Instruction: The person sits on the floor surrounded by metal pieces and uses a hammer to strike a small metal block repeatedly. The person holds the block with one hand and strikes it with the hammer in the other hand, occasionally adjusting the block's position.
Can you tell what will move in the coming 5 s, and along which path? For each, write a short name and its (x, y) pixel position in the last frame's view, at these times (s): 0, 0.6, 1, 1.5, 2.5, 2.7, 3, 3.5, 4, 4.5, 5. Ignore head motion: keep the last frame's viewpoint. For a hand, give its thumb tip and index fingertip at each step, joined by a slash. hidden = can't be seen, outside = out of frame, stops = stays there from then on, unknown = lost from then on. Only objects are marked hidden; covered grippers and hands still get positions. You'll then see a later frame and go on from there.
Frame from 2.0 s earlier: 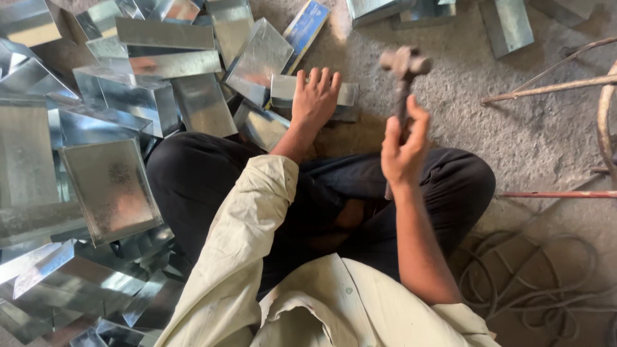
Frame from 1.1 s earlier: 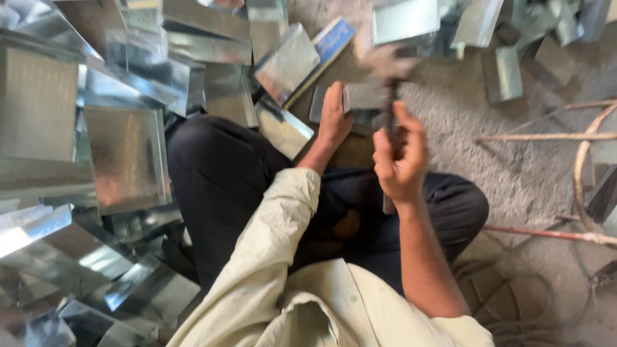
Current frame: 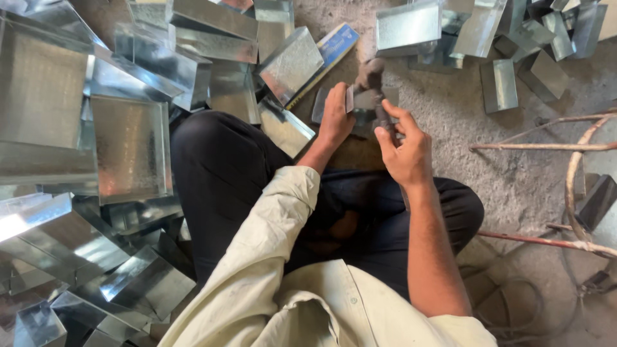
ball-peen hammer: (382, 114) (465, 131) (397, 141) (485, 150) (400, 145) (414, 144) (383, 149) (445, 147) (400, 151) (372, 168) (376, 166)
small sheet-metal tray: (368, 99) (347, 91) (350, 90) (340, 106) (379, 105) (374, 102) (376, 105) (351, 107) (337, 90) (339, 132) hidden
left hand: (351, 112)/(349, 86) (366, 128)/(364, 105) (362, 123)/(360, 111) (373, 92)/(357, 104) (350, 90)/(355, 107) (349, 88)/(355, 103) (345, 91)/(353, 107) (386, 113)/(368, 116) (362, 105)/(357, 105) (320, 114)/(314, 101) (403, 35)/outside
right hand: (381, 129)/(389, 102) (449, 155)/(475, 135) (392, 152)/(404, 136) (457, 169)/(492, 155) (393, 166)/(407, 138) (408, 171)/(424, 142) (378, 169)/(391, 143) (430, 169)/(453, 151) (395, 163)/(408, 148) (362, 168)/(378, 156) (363, 174)/(380, 159)

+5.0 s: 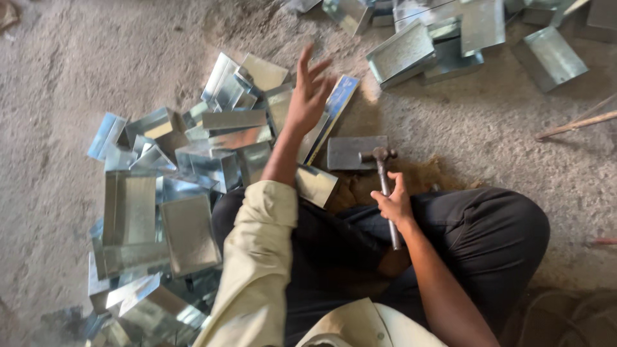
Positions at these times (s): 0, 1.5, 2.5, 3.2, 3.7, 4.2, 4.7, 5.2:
ball-peen hammer: (385, 183) (371, 171) (410, 131) (374, 145) (349, 130) (345, 139) (387, 132) (387, 135)
small sheet-metal tray: hidden (330, 162) (336, 138) (359, 128) (360, 126) (359, 131) (339, 140) (333, 141)
left hand: (332, 78)/(308, 46) (332, 146)/(346, 132) (348, 138)/(347, 129) (345, 143)/(338, 127) (348, 144)/(336, 125) (346, 144)/(335, 125) (345, 133)/(346, 127) (341, 135)/(341, 127)
right hand: (373, 193)/(387, 176) (366, 188)/(376, 161) (398, 161)/(417, 139) (372, 178)/(383, 148) (353, 156)/(358, 130) (349, 157)/(347, 133) (385, 158)/(395, 131) (386, 155)/(393, 134)

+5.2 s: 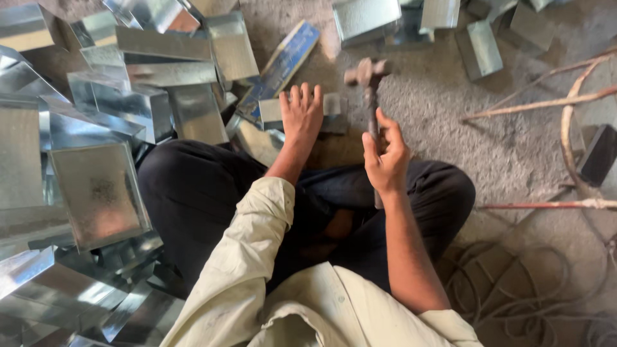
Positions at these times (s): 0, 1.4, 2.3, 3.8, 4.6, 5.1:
ball-peen hammer: (372, 114) (415, 123) (367, 141) (366, 144) (430, 122) (374, 124)
small sheet-metal tray: (301, 108) (301, 104) (297, 112) (297, 129) (306, 108) (307, 112)
left hand: (313, 103)/(314, 94) (331, 99)/(318, 105) (326, 88)/(316, 105) (302, 113)/(321, 98) (325, 104)/(327, 93) (326, 105)/(327, 96)
right hand: (367, 136)/(378, 113) (399, 159)/(428, 133) (364, 160)/(371, 137) (361, 165)/(371, 146) (406, 157)/(434, 135) (368, 142)/(378, 121)

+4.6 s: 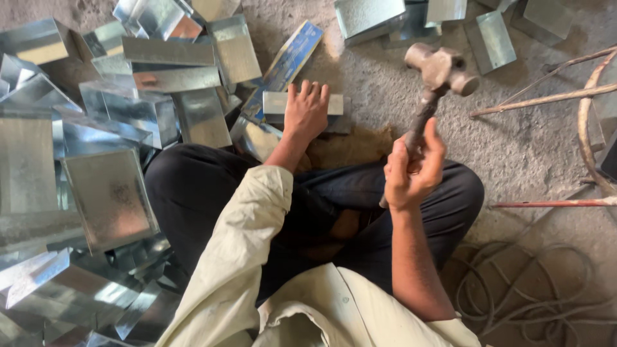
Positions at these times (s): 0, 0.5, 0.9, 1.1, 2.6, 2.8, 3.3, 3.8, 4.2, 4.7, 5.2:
ball-peen hammer: (424, 111) (369, 116) (369, 129) (372, 106) (397, 104) (404, 112) (425, 138) (359, 145) (382, 132) (393, 133) (378, 141)
small sheet-metal tray: (303, 104) (304, 108) (300, 106) (331, 95) (302, 114) (302, 108) (299, 112) (301, 106) (304, 97) (304, 102) (303, 113)
left hand: (321, 100)/(323, 88) (323, 101)/(323, 91) (316, 105)/(315, 89) (313, 111)/(307, 88) (321, 107)/(320, 98) (323, 106)/(318, 91) (330, 112)/(322, 109) (325, 143)/(323, 122) (325, 133)/(321, 115) (329, 122)/(324, 117) (327, 100)/(322, 101)
right hand: (402, 148)/(429, 124) (364, 135)/(372, 113) (362, 158)/(375, 126) (364, 156)/(384, 119) (391, 141)/(408, 109) (397, 149)/(413, 118) (404, 173)/(443, 149) (353, 161)/(364, 140) (371, 157)/(391, 137) (382, 162)/(406, 136) (372, 156)/(387, 129)

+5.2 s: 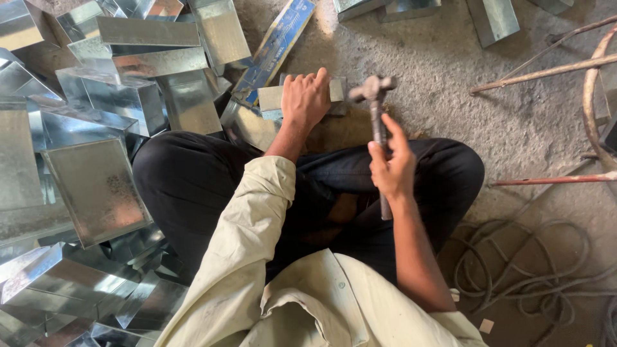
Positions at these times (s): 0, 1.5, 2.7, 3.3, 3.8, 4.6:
ball-peen hammer: (378, 125) (296, 135) (366, 120) (370, 146) (364, 146) (346, 146)
small sheet-metal tray: (301, 95) (328, 78) (305, 97) (323, 77) (309, 70) hidden
small sheet-metal tray: (121, 102) hidden hidden hidden hidden (87, 100)
left hand: (326, 81)/(321, 82) (298, 79)/(308, 74) (331, 74)/(320, 89) (308, 89)/(299, 54) (286, 70)/(261, 53) (119, 61)/(53, 40)
right hand: (372, 141)/(387, 113) (345, 149)/(355, 120) (355, 143)/(371, 120) (340, 153)/(354, 134) (340, 147)/(356, 130) (330, 147)/(347, 126)

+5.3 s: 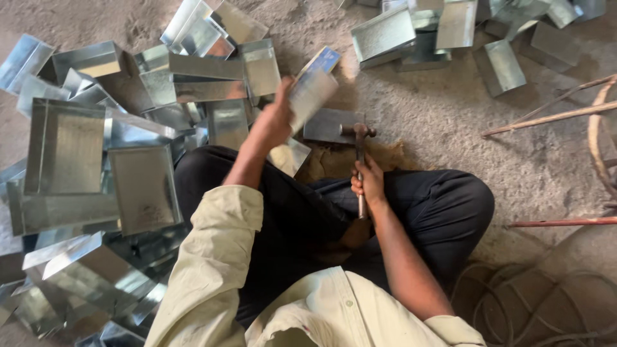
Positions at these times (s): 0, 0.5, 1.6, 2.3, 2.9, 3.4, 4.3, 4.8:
ball-peen hammer: (360, 157) (375, 155) (355, 137) (347, 149) stops
small sheet-metal tray: (308, 99) (335, 130) (314, 137) (311, 132) (311, 124) (322, 136) (224, 75) (171, 71)
small sheet-metal tray: (287, 155) (287, 155) (287, 155) (287, 155) (287, 155) (287, 155) (282, 153) (275, 86)
left hand: (288, 117)/(291, 81) (331, 145)/(341, 130) (317, 118)/(331, 105) (318, 118)/(317, 101) (329, 110)/(321, 101) (334, 119)/(325, 112) (191, 65)/(205, 65) (138, 72)/(143, 63)
right hand: (358, 163)/(360, 153) (370, 162)/(377, 146) (351, 153)/(362, 131) (363, 140)/(366, 144) (370, 130)/(355, 138) (371, 133)/(363, 140) (303, 171)/(304, 175) (285, 109)/(284, 105)

